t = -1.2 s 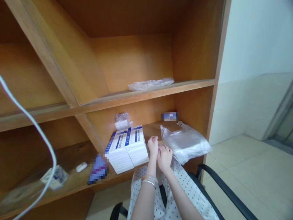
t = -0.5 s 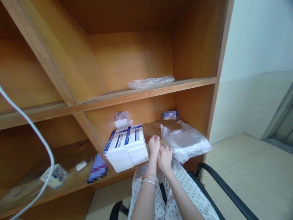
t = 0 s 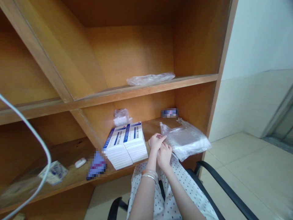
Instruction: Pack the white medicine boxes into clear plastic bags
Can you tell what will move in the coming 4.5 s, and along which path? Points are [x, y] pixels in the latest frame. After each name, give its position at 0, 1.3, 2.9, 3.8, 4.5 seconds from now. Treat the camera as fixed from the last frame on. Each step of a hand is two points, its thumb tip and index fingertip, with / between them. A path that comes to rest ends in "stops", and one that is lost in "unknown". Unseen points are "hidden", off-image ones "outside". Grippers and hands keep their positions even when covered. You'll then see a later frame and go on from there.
clear plastic bag: [184, 136] [184, 135] [178, 147] [187, 175] [176, 140]
left hand: [164, 136]/[164, 137] [172, 136]/[175, 133] [160, 130]/[164, 129] [166, 141]/[169, 136] [161, 129]/[157, 136]
right hand: [160, 147]/[158, 142] [161, 148]/[156, 143] [181, 132]/[181, 133] [176, 143]/[178, 145] [179, 133]/[182, 138]

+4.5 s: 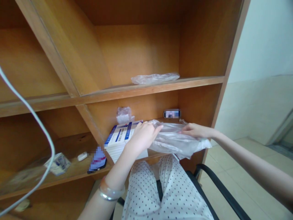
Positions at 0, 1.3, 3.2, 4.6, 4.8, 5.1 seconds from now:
clear plastic bag: [176, 141] [166, 147] [167, 149] [163, 142] [163, 142] [164, 137]
bunch of white and blue medicine boxes: [134, 128] [136, 132] [141, 128] [152, 132] [154, 134] [158, 135]
left hand: [162, 129]/[158, 136] [147, 139]/[143, 130] [158, 150]/[157, 143] [139, 124]/[142, 122] [141, 124]/[145, 123] [145, 120]/[147, 116]
right hand: [181, 134]/[183, 139] [162, 134]/[165, 138] [147, 121]/[145, 125] [161, 139]/[154, 125] stops

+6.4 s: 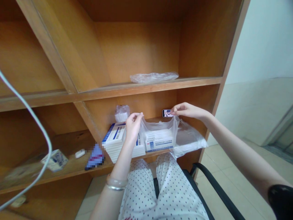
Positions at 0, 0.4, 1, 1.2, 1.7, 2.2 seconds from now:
clear plastic bag: [159, 133] [160, 138] [158, 139] stops
left hand: [143, 114]/[144, 116] [156, 122]/[156, 116] [151, 126]/[150, 121] [153, 125]/[153, 124] [156, 127]/[156, 124] [156, 127]/[158, 125]
right hand: [173, 115]/[176, 117] [153, 121]/[153, 124] [156, 125]/[155, 130] [156, 128]/[154, 129] [157, 129]/[152, 123] [158, 130]/[152, 123]

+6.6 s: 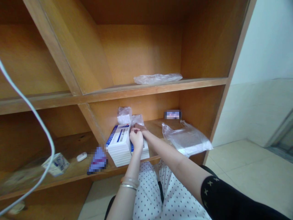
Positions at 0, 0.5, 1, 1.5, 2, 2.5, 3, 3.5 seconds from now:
clear plastic bag: [187, 137] [187, 137] [187, 137] [187, 137] [179, 135] [172, 137] [156, 131] [155, 136]
left hand: [138, 133]/[140, 130] [140, 132]/[140, 130] [139, 131]/[139, 129] [140, 130]/[140, 129] [155, 127]/[154, 126] [166, 129]/[164, 130] [150, 127]/[150, 116] [156, 144]/[152, 134]
right hand: [134, 128]/[133, 130] [142, 121]/[140, 124] [171, 143]/[170, 140] [175, 146]/[173, 141] [175, 141]/[174, 133] [163, 146]/[160, 137] [172, 142]/[169, 138] [163, 146]/[162, 138]

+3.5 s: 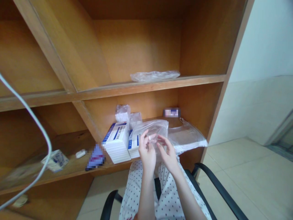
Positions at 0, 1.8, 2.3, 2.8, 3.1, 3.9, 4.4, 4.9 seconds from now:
clear plastic bag: [152, 134] [168, 153] [163, 138] [164, 135] [164, 134] [163, 138] [169, 144] [162, 147]
bunch of white and blue medicine boxes: [134, 146] [134, 146] [134, 146] [134, 146] [134, 142] [137, 147] [143, 134] [158, 127]
left hand: [152, 142]/[149, 132] [144, 142]/[143, 154] [151, 141]/[148, 145] [146, 144]/[142, 136] [143, 155]/[141, 141] [146, 157]/[136, 147] [156, 151]/[154, 142] [148, 148]/[140, 135]
right hand: [159, 144]/[158, 136] [178, 144]/[182, 146] [180, 140]/[172, 134] unknown

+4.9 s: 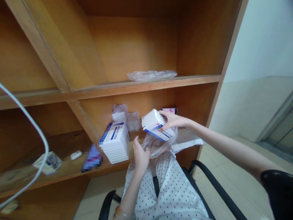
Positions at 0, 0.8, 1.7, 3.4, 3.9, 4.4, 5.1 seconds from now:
clear plastic bag: [159, 145] [156, 151] [144, 151] [152, 141] [150, 141] [149, 143] [149, 140]
bunch of white and blue medicine boxes: [157, 125] [145, 140] [148, 144] [154, 139] [152, 140] [151, 140] [147, 138]
left hand: [146, 147]/[138, 135] [134, 146]/[133, 138] [129, 138]/[134, 135] [134, 128]/[136, 124] [130, 127]/[131, 123] [164, 144]/[163, 132] [155, 144]/[154, 132]
right hand: [160, 131]/[153, 115] [158, 144]/[144, 132] [159, 150]/[144, 139] unknown

